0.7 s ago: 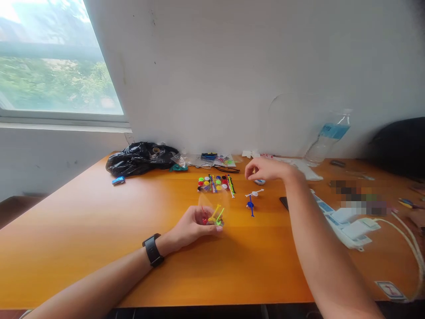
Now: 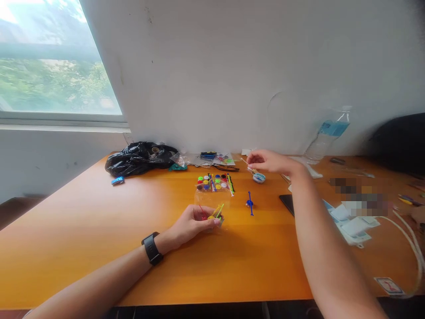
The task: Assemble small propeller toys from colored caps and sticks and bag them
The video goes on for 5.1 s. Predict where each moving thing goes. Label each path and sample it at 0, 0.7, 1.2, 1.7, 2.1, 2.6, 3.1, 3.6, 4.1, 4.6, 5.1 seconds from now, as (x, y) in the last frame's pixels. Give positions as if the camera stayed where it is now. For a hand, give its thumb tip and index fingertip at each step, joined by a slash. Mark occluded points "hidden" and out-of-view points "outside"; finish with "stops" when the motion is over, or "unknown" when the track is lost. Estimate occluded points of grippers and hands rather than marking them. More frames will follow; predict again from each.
clear plastic bag of colored toys: (212, 212) (212, 214) (212, 213) (213, 214) (213, 212) (208, 204) (207, 203) (211, 209) (210, 210) stops
white propeller toy: (250, 167) (218, 189) (218, 203) (221, 208) (220, 207) (215, 204) (207, 206) (212, 210) (212, 208) (214, 212) (214, 212)
blue propeller toy: (250, 203) (250, 203) (250, 203) (250, 203) (250, 203) (250, 203) (250, 203) (249, 203) (244, 188) (221, 170) (220, 186)
left hand: (225, 223)/(224, 226) (225, 229)/(225, 223) (226, 230)/(223, 224) (225, 227)/(223, 219) (224, 225)/(222, 216) (221, 221)/(218, 206) (222, 217)/(219, 210) (221, 222)/(218, 217) (220, 218)/(217, 215) (221, 223)/(218, 219) (221, 223)/(218, 220)
right hand: (248, 174)/(249, 172) (221, 185)/(217, 186) (218, 191)/(223, 197) (225, 198)/(224, 203) (225, 193)/(223, 201) (219, 196)/(219, 199) (221, 179)/(218, 181) (245, 199)/(251, 193) (250, 177)/(252, 178) (236, 164)/(235, 160) (227, 175)/(220, 177)

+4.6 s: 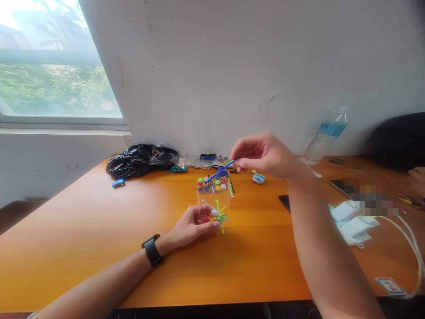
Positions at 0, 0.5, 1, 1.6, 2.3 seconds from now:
blue propeller toy: (221, 172) (220, 187) (220, 205) (223, 199) (221, 204)
left hand: (221, 224)/(218, 220) (222, 224)/(219, 221) (214, 230)/(217, 197) (209, 223)/(214, 192) (208, 223)/(211, 192)
right hand: (236, 165)/(235, 162) (227, 176)/(220, 178) (224, 194)/(215, 200) (226, 191)/(227, 196) (227, 197)/(226, 200)

